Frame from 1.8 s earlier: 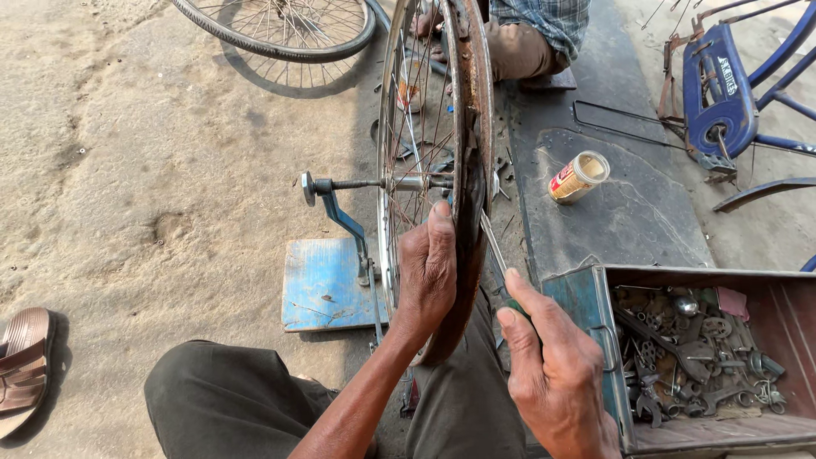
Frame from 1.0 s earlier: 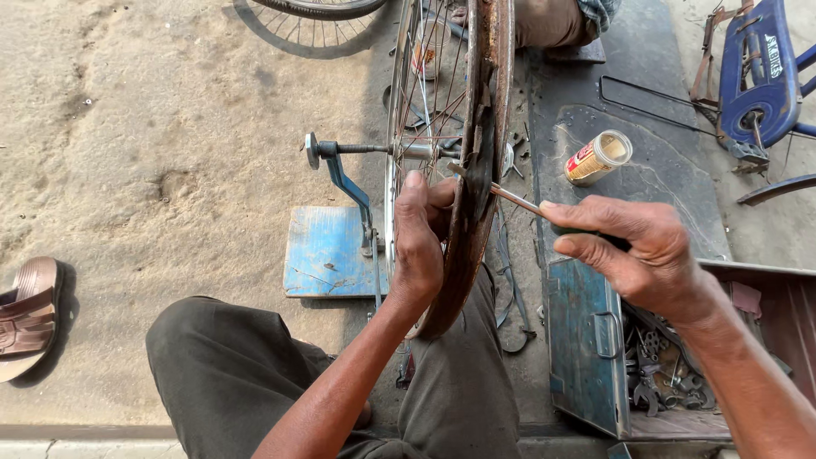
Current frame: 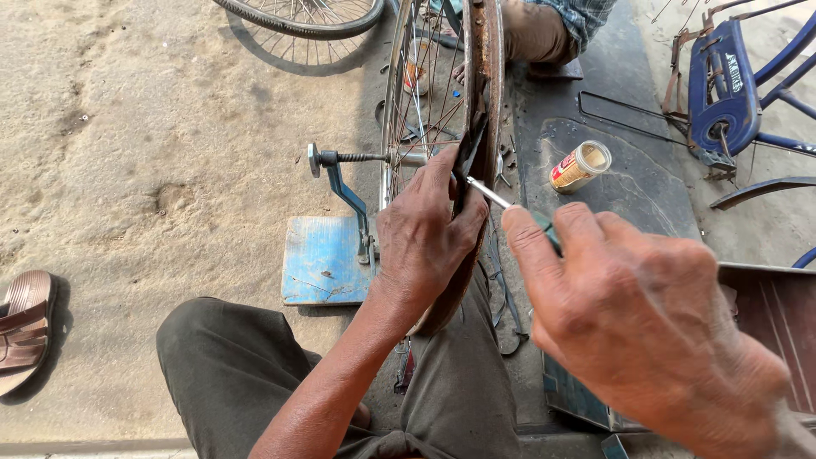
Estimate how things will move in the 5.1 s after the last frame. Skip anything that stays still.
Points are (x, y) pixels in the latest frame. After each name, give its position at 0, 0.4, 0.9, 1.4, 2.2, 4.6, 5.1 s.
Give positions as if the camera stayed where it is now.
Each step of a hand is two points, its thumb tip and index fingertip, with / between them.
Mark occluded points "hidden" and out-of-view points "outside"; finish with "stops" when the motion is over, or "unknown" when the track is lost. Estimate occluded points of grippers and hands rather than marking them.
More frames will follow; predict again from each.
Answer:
green-handled flat screwdriver: (516, 212) (695, 225) (477, 75) (527, 73) (516, 148) (490, 276) outside
rusty spoked bicycle wheel without tire: (441, 147) (441, 137) (447, 140) (448, 155) (438, 192) hidden hidden
worn rubber rim strip: (469, 156) (473, 146) (458, 163) (425, 237) (429, 393) (478, 248) (466, 456)
left hand: (479, 191)/(454, 142) (473, 181)/(454, 156) (474, 178)/(446, 196) (412, 238)/(422, 255) outside unknown
right hand: (549, 263)/(526, 210) (688, 252)/(711, 201) (465, 108)/(482, 52) (528, 96)/(524, 53) (523, 111)/(506, 114) (501, 251)/(490, 266) outside

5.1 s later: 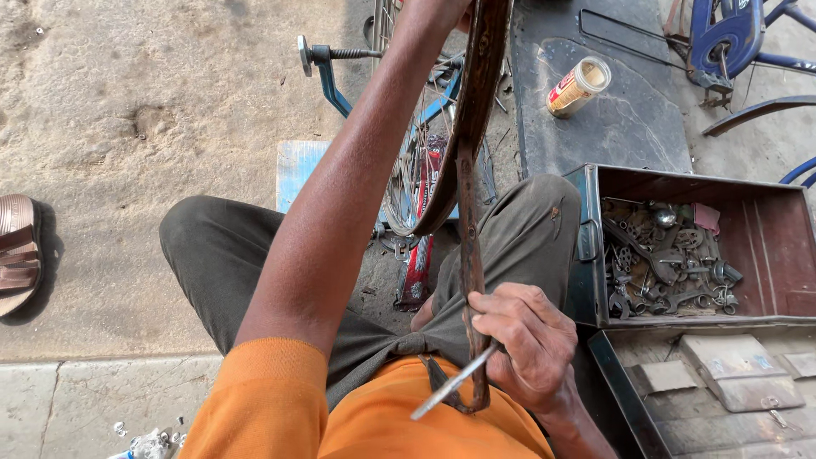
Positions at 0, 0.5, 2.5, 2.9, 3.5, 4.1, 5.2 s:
green-handled flat screwdriver: (485, 357) (637, 346) (613, 170) (558, 193) (519, 186) (547, 129) (532, 110)
rusty spoked bicycle wheel without tire: hidden hidden hidden hidden (457, 49) (446, 27) (449, 13)
worn rubber rim strip: (474, 300) (523, 295) (526, 239) hidden hidden hidden hidden
right hand: (487, 326)/(489, 314) (543, 316)/(565, 321) (595, 176)/(607, 166) (558, 222)/(571, 189) (514, 221)/(530, 186) (553, 156)/(562, 118) (562, 174)/(550, 114)

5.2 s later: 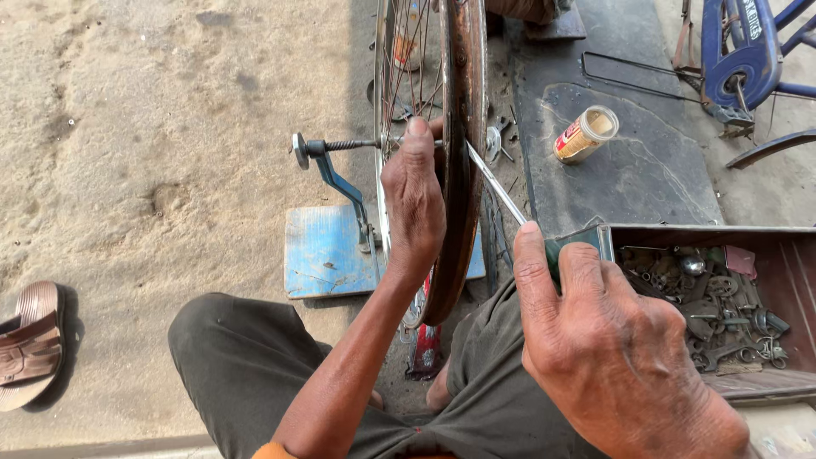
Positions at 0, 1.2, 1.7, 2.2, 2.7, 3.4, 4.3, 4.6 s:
green-handled flat screwdriver: (525, 224) (567, 203) (542, 177) (517, 176) (537, 187) (479, 220) (556, 447) (562, 429)
rusty spoked bicycle wheel without tire: (433, 128) (434, 131) (431, 129) (428, 138) (431, 146) (430, 143) (431, 156) (431, 161)
worn rubber rim strip: hidden (465, 182) (449, 157) (449, 153) (456, 171) (451, 224) (477, 350) (476, 344)
left hand: (415, 129)/(462, 130) (413, 146)/(461, 146) (405, 138)/(447, 133) (439, 148)/(461, 128) (442, 174)/(430, 173) (451, 184)/(449, 184) unknown
right hand: (563, 291)/(544, 231) (608, 250)/(578, 203) (585, 210)/(562, 179) (547, 200)/(529, 176) (550, 200)/(548, 183) (459, 198)/(461, 191) (505, 406)/(502, 411) (505, 395)/(503, 401)

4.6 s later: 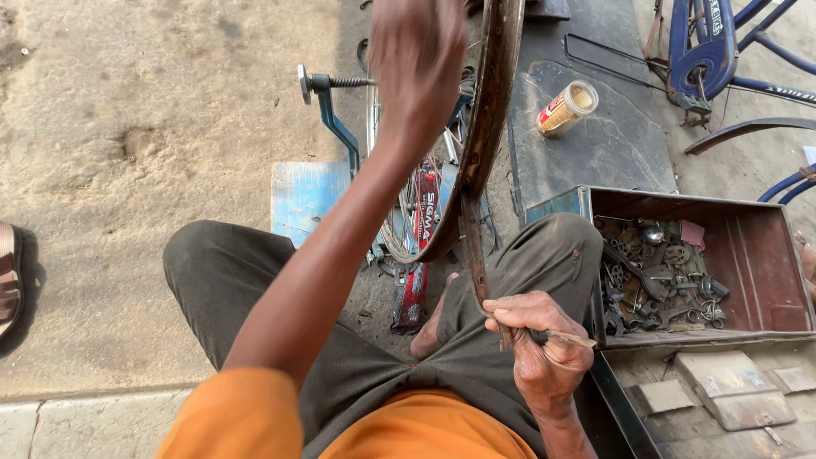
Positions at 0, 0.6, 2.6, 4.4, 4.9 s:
green-handled flat screwdriver: (555, 337) (518, 238) (662, 367) (509, 265) (507, 254)
rusty spoked bicycle wheel without tire: (446, 92) (442, 90) (441, 133) hidden (445, 111)
worn rubber rim strip: (478, 268) (457, 263) (646, 269) hidden hidden
left hand: (443, 28)/(437, 55) (452, 255)/(449, 247) (427, 51)/(420, 60) unknown
right hand: (503, 313)/(503, 315) (502, 234)/(479, 230) (711, 320)/(719, 324) (509, 307)/(511, 257) (517, 283)/(517, 242)

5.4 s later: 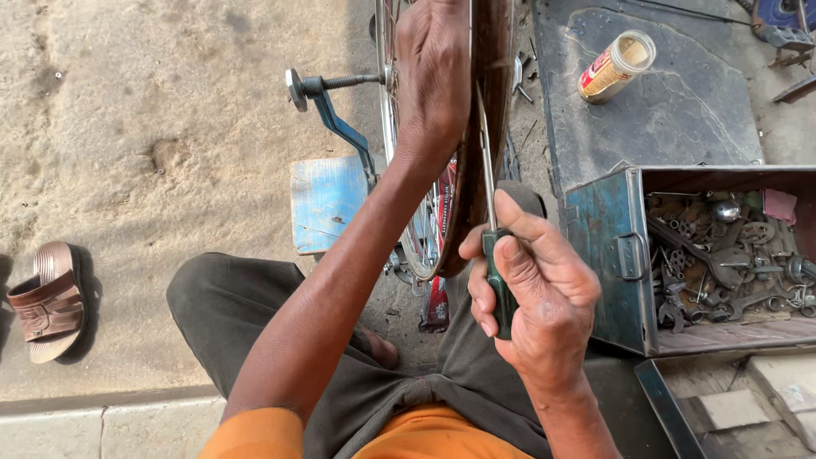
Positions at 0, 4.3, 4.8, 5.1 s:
green-handled flat screwdriver: (492, 223) (497, 293) (620, 376) hidden
rusty spoked bicycle wheel without tire: (446, 96) hidden (444, 71) (434, 64)
right hand: (518, 263)/(504, 218) (507, 340)/(510, 307) (620, 377)/(623, 365) unknown

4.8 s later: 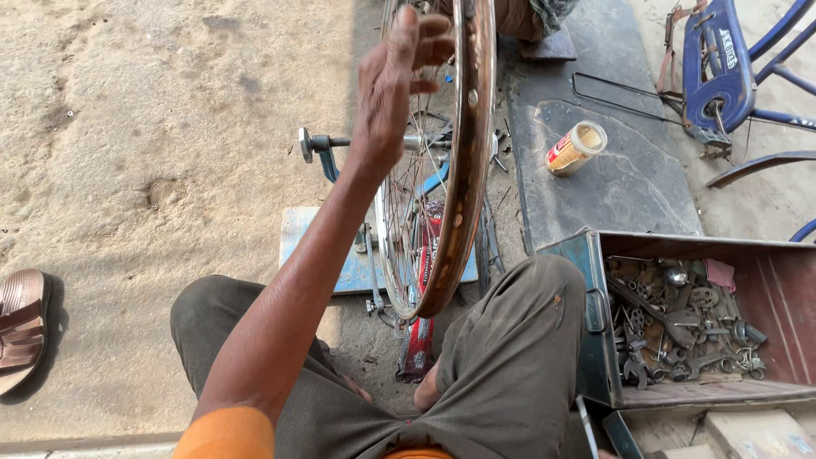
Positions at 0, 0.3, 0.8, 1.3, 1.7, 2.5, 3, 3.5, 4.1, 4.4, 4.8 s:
rusty spoked bicycle wheel without tire: (436, 140) (430, 135) (461, 140) (422, 137) (448, 128) (451, 139) (462, 149) (476, 151) (436, 137) (436, 134) (429, 142)
left hand: (397, 40)/(439, 38) (395, 142)/(440, 150) (377, 198)/(384, 204) (445, 248)/(425, 238) (440, 254)/(419, 237) (411, 200)/(422, 219) (431, 215)/(437, 225) (422, 228)/(418, 219) (413, 200)/(413, 203) (421, 218)/(404, 208) (408, 236)/(390, 222)

